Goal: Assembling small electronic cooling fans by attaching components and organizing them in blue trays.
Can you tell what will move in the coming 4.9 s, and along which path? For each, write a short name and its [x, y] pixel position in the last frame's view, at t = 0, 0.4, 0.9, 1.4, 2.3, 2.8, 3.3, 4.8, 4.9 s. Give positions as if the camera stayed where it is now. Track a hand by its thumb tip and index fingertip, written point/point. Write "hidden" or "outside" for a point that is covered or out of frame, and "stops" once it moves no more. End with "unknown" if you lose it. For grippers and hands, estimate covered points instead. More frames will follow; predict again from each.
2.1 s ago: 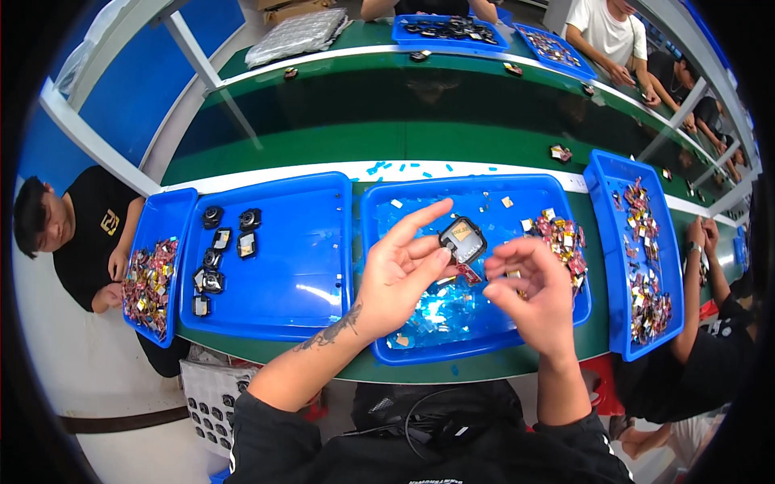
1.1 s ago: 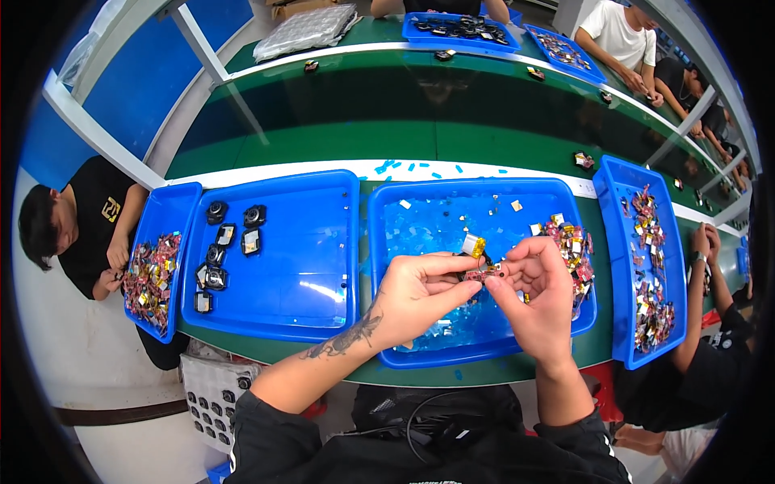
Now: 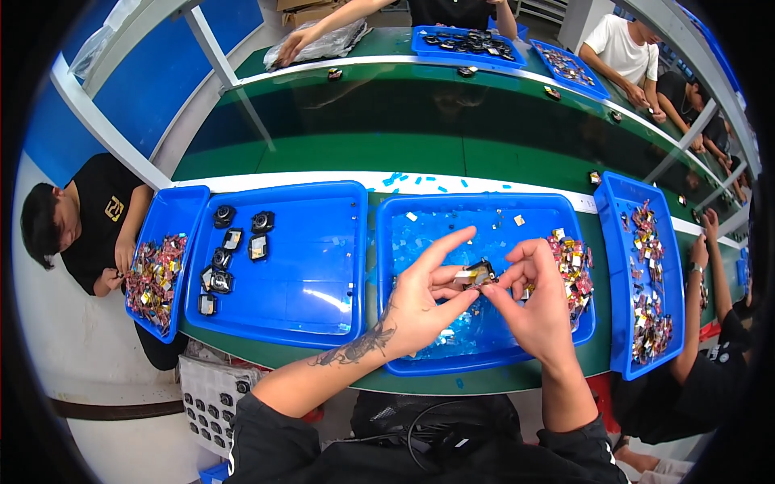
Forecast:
black square casing with circuit board: [481, 273] [479, 237] [489, 137] [516, 150] stops
black square casing: [263, 221] [263, 221] [263, 221] [304, 224] [404, 231] [439, 240] [450, 251] [472, 259] [469, 260]
black square casing: [258, 247] [258, 247] [258, 247] [265, 247] [275, 263] stops
left hand: [474, 293]/[471, 234] [441, 266]/[436, 215] unknown
right hand: [490, 289]/[510, 262] [494, 245]/[504, 211] [488, 149]/[501, 130] [280, 241]/[270, 226] [527, 250]/[540, 232] [584, 267]/[588, 263] [556, 279]/[559, 274] [473, 282]/[468, 269] [477, 275]/[472, 259]

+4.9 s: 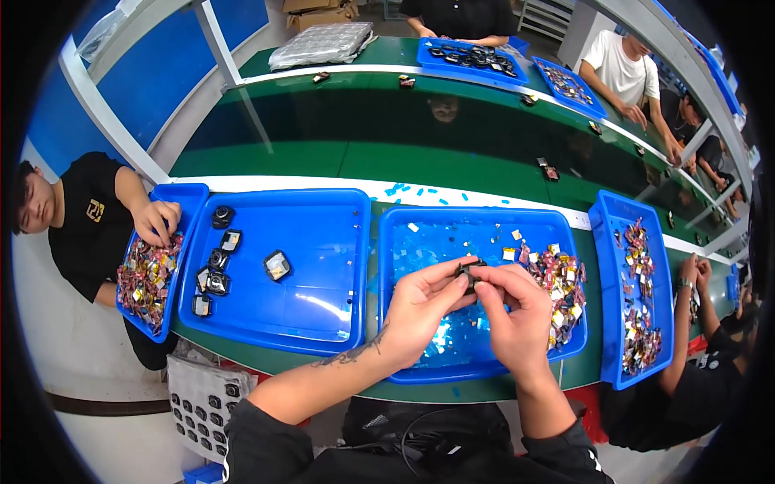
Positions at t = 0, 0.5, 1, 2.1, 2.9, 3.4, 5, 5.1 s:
black square casing: [470, 272] [487, 275] [488, 277] [483, 292] [492, 284] [491, 158] [524, 177] [524, 177]
black square casing: [277, 265] [277, 265] [277, 265] [277, 265] [277, 265] [277, 265] [442, 271] [441, 270]
red circuit board with battery: hidden [478, 312] [479, 317] [491, 310] [481, 289] [481, 154] [518, 173] [518, 173]
left hand: [464, 276]/[474, 256] [474, 292]/[485, 261] [472, 299]/[483, 268] [475, 320]/[484, 304] [478, 302]/[488, 264] [279, 259]/[270, 234] [466, 310]/[481, 298] [465, 307]/[477, 296]
right hand: [479, 286]/[476, 271] [491, 294]/[495, 286] [487, 293]/[493, 289] [507, 307]/[511, 306] [490, 294]/[511, 269] [489, 164]/[496, 151] [490, 307]/[492, 288] [489, 310]/[496, 282]

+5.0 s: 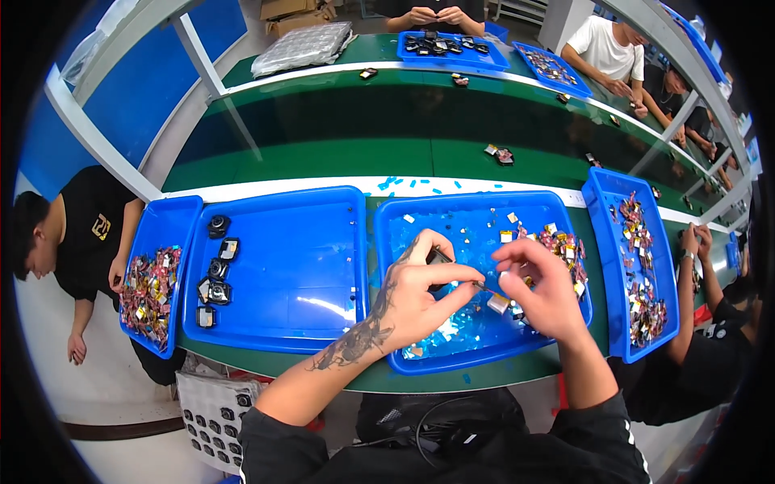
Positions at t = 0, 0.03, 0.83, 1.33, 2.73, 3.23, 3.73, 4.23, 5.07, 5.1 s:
black square casing: [438, 258] [437, 257] [440, 271] [441, 287] [466, 249] [467, 251] [456, 241] [469, 265] stops
red circuit board with battery: [494, 299] [491, 291] [488, 291] [481, 308] [459, 291] [464, 287] [463, 273] [481, 291] [456, 265] [457, 266]
left hand: [467, 295]/[481, 281] [466, 292]/[477, 280] [470, 296]/[469, 286] [475, 293]/[477, 289] [461, 276]/[472, 234] [460, 278]/[470, 239] [448, 258]/[459, 222] [461, 296]/[473, 281] [473, 287]/[474, 231] [473, 288]/[474, 231]
right hand: [491, 290]/[491, 270] [490, 292]/[494, 264] [480, 280]/[488, 273] [489, 288]/[482, 261] [476, 269]/[480, 263] [473, 269]/[481, 266] [480, 288]/[490, 271] [499, 288]/[511, 270] [483, 282]/[501, 259] [484, 281]/[502, 259]

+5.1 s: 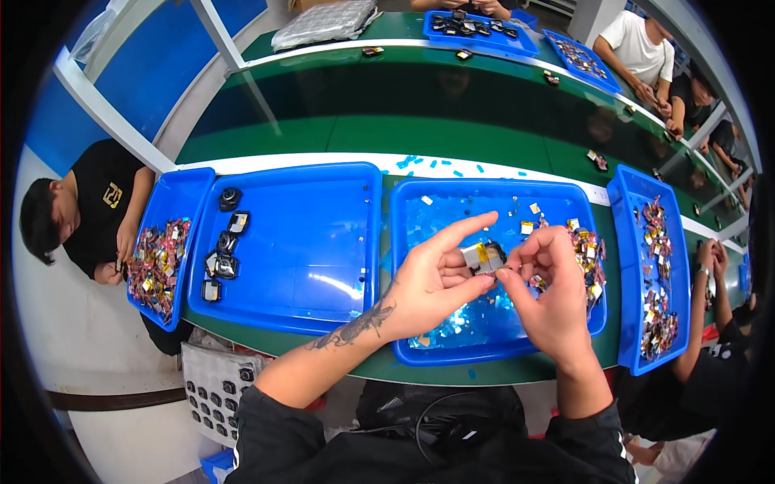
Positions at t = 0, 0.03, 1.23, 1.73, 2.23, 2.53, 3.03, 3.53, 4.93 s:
black square casing: [490, 257] [493, 257] [492, 134] [531, 136] stops
black square casing: [239, 221] [239, 221] [233, 229] [435, 224] [467, 225] [482, 232] [488, 259] [487, 245] [504, 238]
red circuit board with battery: [482, 260] [483, 261] [483, 130] [524, 132] stops
red circuit board with battery: hidden hidden hidden hidden [536, 244] [527, 260] [518, 280] [511, 275] [494, 277]
left hand: [492, 280]/[497, 221] [492, 281]/[497, 221] [248, 232]/[239, 220] [434, 222]/[438, 187] [474, 214]/[469, 196] [512, 274]/[515, 247] [500, 282]/[499, 267] [500, 280]/[498, 265] [493, 264]/[489, 202]
right hand: [502, 275]/[523, 254] [503, 275]/[524, 253] [492, 140]/[505, 125] [551, 199]/[551, 196] [541, 230]/[543, 223] [531, 253]/[532, 245] [518, 259]/[509, 272] [520, 269]/[520, 270] [506, 256]/[510, 249]

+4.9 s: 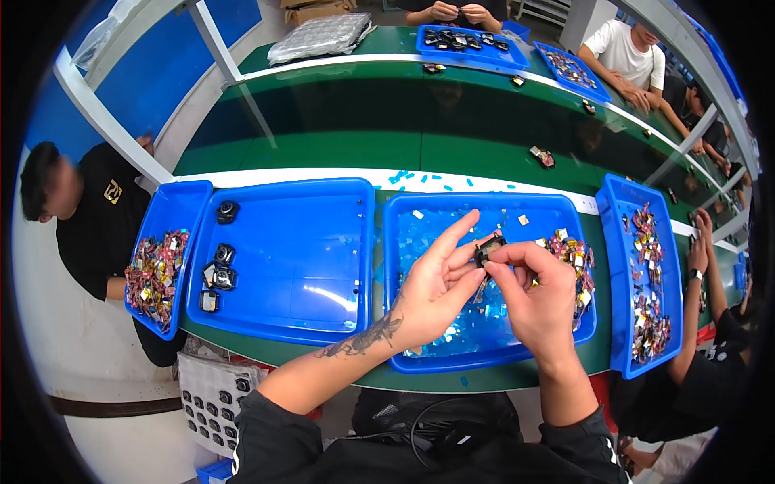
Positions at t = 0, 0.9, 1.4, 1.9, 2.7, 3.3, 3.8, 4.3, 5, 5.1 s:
black square casing: [489, 249] [517, 258] [509, 265] [463, 243] [483, 276] [488, 263] [386, 230] [492, 156] [538, 167] [538, 167]
black square casing: [224, 278] [224, 278] [224, 278] [224, 278] [224, 278] [224, 278] [224, 278] [251, 269] [302, 251] [372, 254]
red circuit board with battery: [482, 287] [499, 292] [495, 297] [470, 273] [497, 278] [479, 268] [371, 241] [483, 152] [533, 163] [533, 163]
left hand: [481, 274]/[476, 215] [478, 283]/[488, 226] [480, 280]/[486, 219] [468, 256]/[484, 241] [487, 295]/[492, 283] [486, 287]/[488, 233] [459, 251]/[442, 202] [237, 291]/[229, 261] [301, 253]/[305, 243] [357, 250]/[374, 245]
right hand: [493, 267]/[497, 260] [497, 267]/[514, 256] [524, 232]/[524, 222] [494, 288]/[500, 265] [506, 283]/[515, 272] [496, 279]/[514, 252] [486, 212]/[487, 178] [497, 148]/[506, 141] [543, 258]/[540, 245] [545, 253]/[543, 242]

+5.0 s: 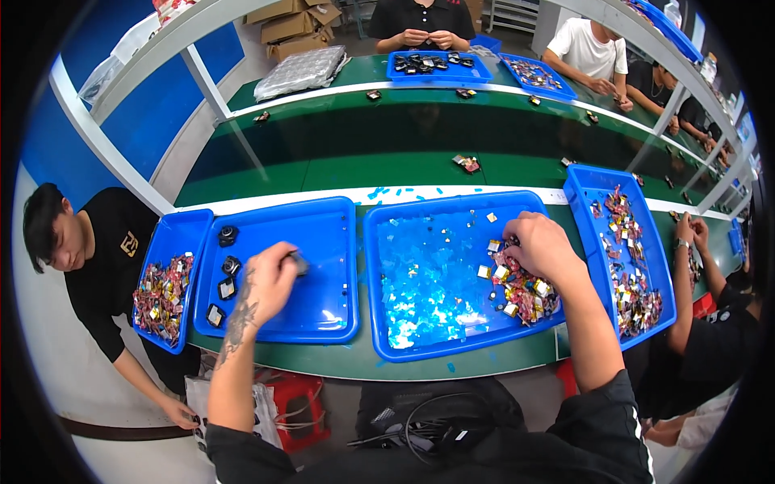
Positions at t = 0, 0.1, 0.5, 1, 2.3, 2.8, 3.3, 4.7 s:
black square casing: [294, 263] [353, 257] [420, 255] [425, 267] [424, 276] [410, 254] [448, 256] [455, 264]
red circuit board with battery: [510, 244] [507, 245] [505, 250] [463, 275] [453, 273] [471, 291] [452, 287] [445, 296]
left hand: [294, 265]/[297, 257] [340, 256]/[354, 251] [434, 260]/[443, 239] [433, 268]/[445, 255] [450, 284]/[449, 280] [411, 258]/[413, 236] [439, 272]/[443, 242] [439, 279]/[448, 252]
right hand: [514, 251]/[510, 239] [514, 245]/[511, 236] [505, 261]/[499, 240] [470, 270]/[472, 251] [487, 273]/[474, 252] [476, 286]/[478, 276] [464, 275]/[464, 264] [453, 272]/[469, 258]

